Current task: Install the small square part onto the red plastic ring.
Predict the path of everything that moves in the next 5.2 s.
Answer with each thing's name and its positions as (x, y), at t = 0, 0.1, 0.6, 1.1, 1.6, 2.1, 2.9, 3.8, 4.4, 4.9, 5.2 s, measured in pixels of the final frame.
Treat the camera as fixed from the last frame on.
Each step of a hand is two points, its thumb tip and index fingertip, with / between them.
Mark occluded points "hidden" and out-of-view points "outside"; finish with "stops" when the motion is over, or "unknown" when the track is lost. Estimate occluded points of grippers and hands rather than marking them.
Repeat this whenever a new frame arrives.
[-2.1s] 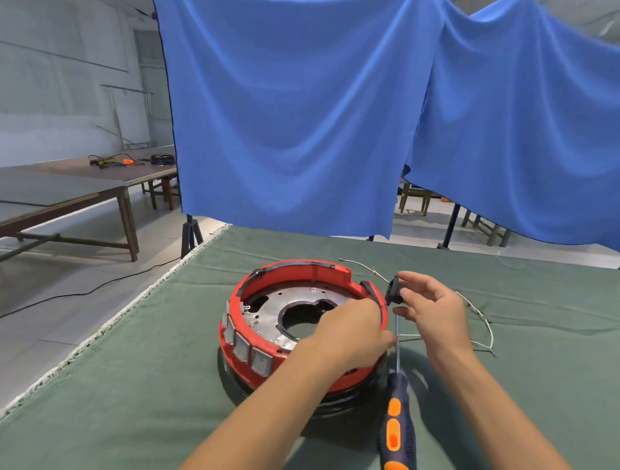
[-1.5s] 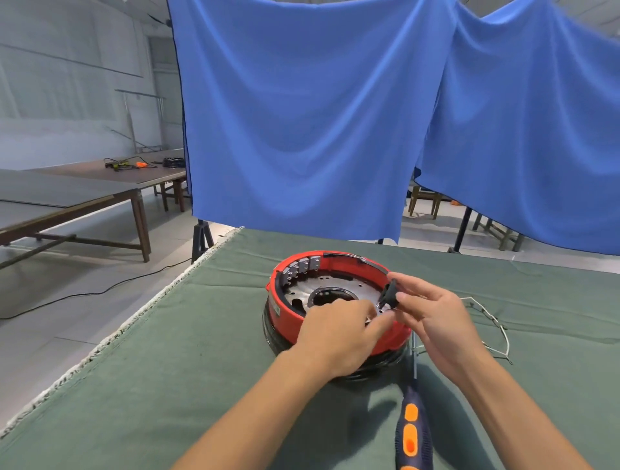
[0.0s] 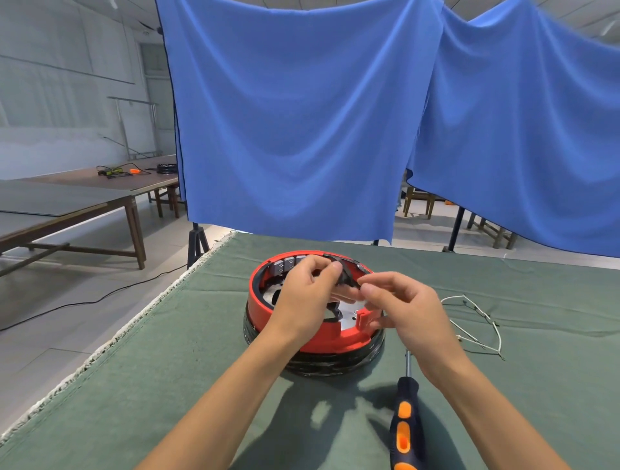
small black square socket: (343, 274) (341, 269) (374, 272) (350, 279) (374, 283) (352, 305) (339, 313) (340, 316) (342, 323) (342, 326) (337, 328)
left hand: (337, 265)/(344, 276) (331, 259)/(338, 268) (366, 277)/(373, 258) (339, 263)/(361, 269) (323, 279)/(340, 283) (315, 302)/(322, 314) (343, 304)/(300, 320) (340, 304)/(328, 320) (349, 308)/(341, 298) (350, 310)/(349, 310) (336, 307)/(338, 318)
right hand: (360, 284)/(357, 283) (355, 284)/(351, 275) (366, 283)/(369, 264) (367, 287)/(364, 264) (382, 283)/(384, 279) (360, 305)/(361, 302) (345, 314)/(347, 314) (351, 318)/(344, 311) (368, 316)/(347, 315) (365, 317)/(347, 318) (345, 314)/(339, 321)

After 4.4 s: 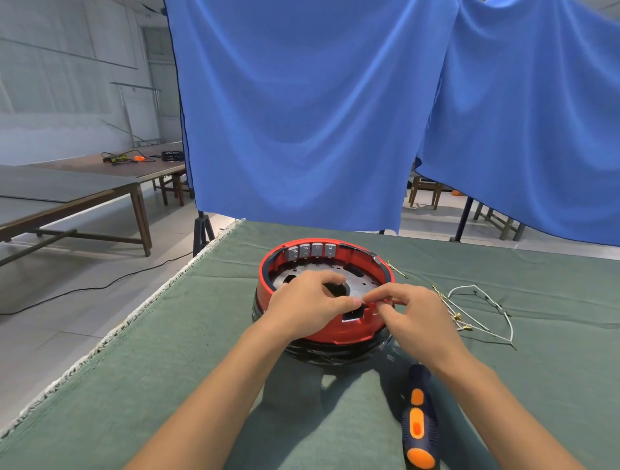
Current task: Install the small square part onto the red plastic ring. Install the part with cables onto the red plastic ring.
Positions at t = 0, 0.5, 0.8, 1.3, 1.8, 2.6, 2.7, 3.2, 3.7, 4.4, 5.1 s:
red plastic ring with metal plate and black base: (325, 298) (325, 299) (327, 301) (328, 301) (327, 300) (326, 299) (325, 299) (327, 300) (332, 304) (308, 306) (311, 303)
small black square socket: (354, 310) (354, 315) (353, 316) (357, 314) (344, 315) (347, 314) (346, 314) (345, 315) (254, 294) stops
white cable harness with brass terminals: (462, 329) (462, 329) (462, 329) (462, 329) (462, 329) (462, 329) (462, 329) (462, 329) (462, 329) (440, 323) (426, 319)
left hand: (361, 295)/(352, 285) (361, 298)/(361, 297) (348, 294)/(349, 305) (341, 289)/(330, 307) (333, 283)/(318, 317) (317, 280)/(308, 314) (317, 281)/(309, 315) (317, 280)/(311, 315) (305, 287)/(310, 291) (361, 281)/(353, 296) (333, 294)/(307, 302)
right hand: (380, 304)/(359, 303) (377, 305)/(358, 306) (357, 301)/(351, 308) (347, 299)/(349, 309) (336, 302)/(339, 314) (327, 303)/(350, 309) (326, 305)/(350, 308) (337, 300)/(348, 324) (369, 295)/(357, 299) (415, 306)/(402, 298) (419, 316)/(419, 320)

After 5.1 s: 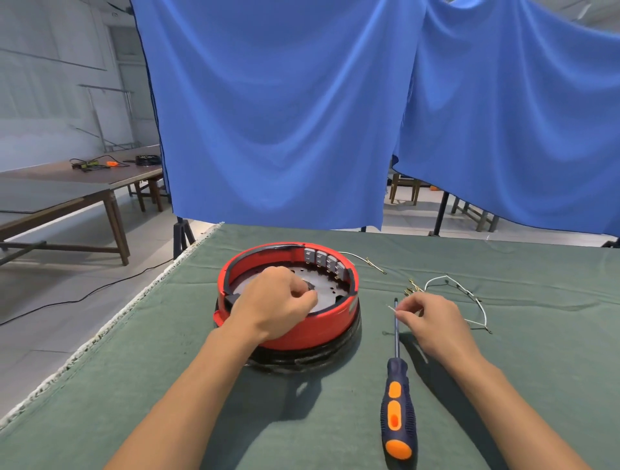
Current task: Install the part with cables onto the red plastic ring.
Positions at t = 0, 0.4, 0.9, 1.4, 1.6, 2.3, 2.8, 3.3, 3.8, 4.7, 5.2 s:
red plastic ring with metal plate and black base: (288, 304) (285, 309) (285, 309) (285, 309) (285, 309) (285, 309) (285, 309) (277, 325) (270, 341) (280, 356) (279, 357)
white cable harness with brass terminals: (400, 313) (387, 296) (371, 269) (334, 270) (323, 269) (338, 288) (317, 295) (300, 300) (303, 329) (319, 335) (301, 324)
left hand: (310, 295)/(284, 303) (304, 277)/(302, 295) (349, 283)/(361, 280) (335, 278)/(344, 286) (320, 266)/(328, 270) (314, 262)/(319, 268) (319, 269)/(328, 286) (294, 268)/(304, 267) (293, 301)/(303, 311) (322, 308)/(323, 314) (317, 301)/(316, 298)
right hand: (396, 310)/(396, 314) (390, 258)/(389, 261) (392, 239)/(389, 236) (370, 248)/(367, 250) (365, 256)/(370, 250) (350, 274)/(348, 288) (327, 284)/(323, 287) (348, 318)/(331, 332) (338, 285)/(331, 273) (332, 295)/(347, 294) (334, 278)/(330, 281)

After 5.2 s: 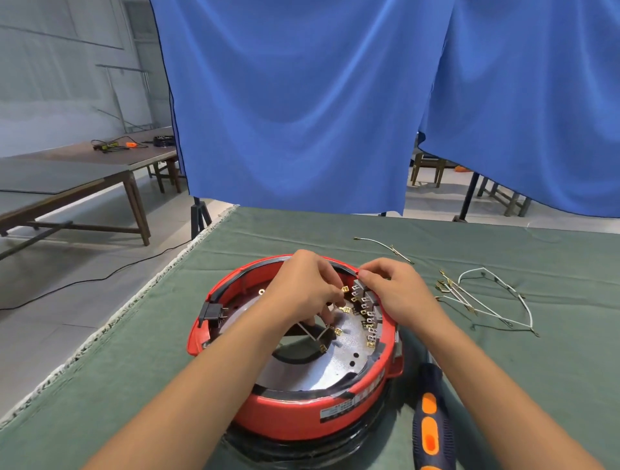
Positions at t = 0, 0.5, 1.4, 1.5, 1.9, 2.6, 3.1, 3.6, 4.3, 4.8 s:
white cable harness with brass terminals: (324, 328) (318, 324) (323, 325) (307, 331) (297, 304) (341, 337) (342, 337) (340, 336) (341, 332) (344, 333)
left hand: (339, 295)/(339, 292) (342, 292)/(344, 292) (332, 294)/(330, 298) (320, 301)/(321, 306) (313, 268)/(314, 279) (346, 307)/(343, 314) (346, 305)/(345, 311) (346, 302)/(346, 309) stops

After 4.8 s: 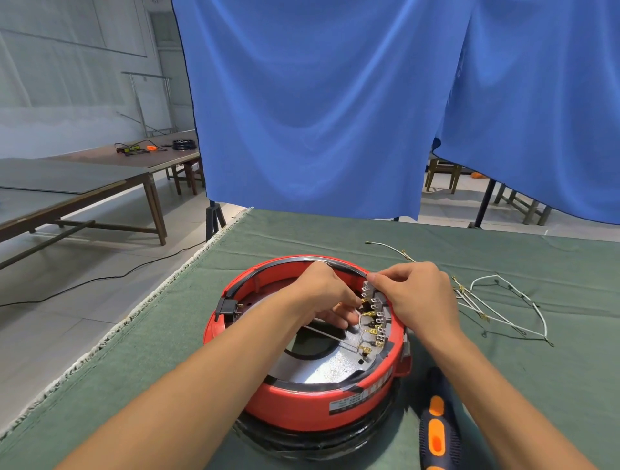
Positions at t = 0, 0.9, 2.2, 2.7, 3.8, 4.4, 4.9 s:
left hand: (355, 302)/(355, 306) (362, 302)/(366, 312) (361, 301)/(358, 302) (360, 303)/(359, 299) (363, 312)/(362, 310) (361, 309)/(362, 321) (343, 299)/(345, 308)

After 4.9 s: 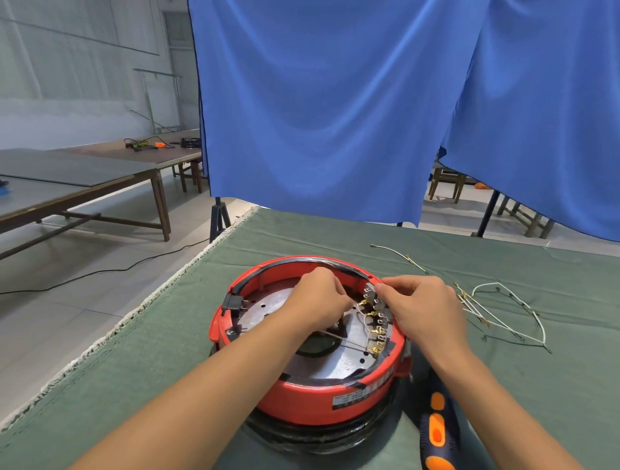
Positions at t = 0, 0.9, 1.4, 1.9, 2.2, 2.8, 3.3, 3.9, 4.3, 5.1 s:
white cable harness with brass terminals: (362, 332) (362, 335) (363, 333) (362, 338) (361, 339) (372, 345) (369, 345) (359, 338) stops
left hand: (350, 297)/(351, 306) (361, 301)/(360, 309) (361, 296)/(356, 303) (363, 311)/(363, 318) (361, 312)/(365, 316) (367, 327)/(377, 325) (373, 326)/(375, 320) (369, 326)/(367, 323) (369, 322)/(365, 324) (369, 322)/(362, 327)
right hand: (377, 277)/(376, 281) (387, 282)/(408, 307) (389, 280)/(389, 298) (384, 275)/(394, 311) (384, 274)/(396, 317) (381, 276)/(399, 324) (381, 275)/(400, 324) (381, 276)/(393, 323) (381, 276)/(396, 324) (380, 276)/(387, 317)

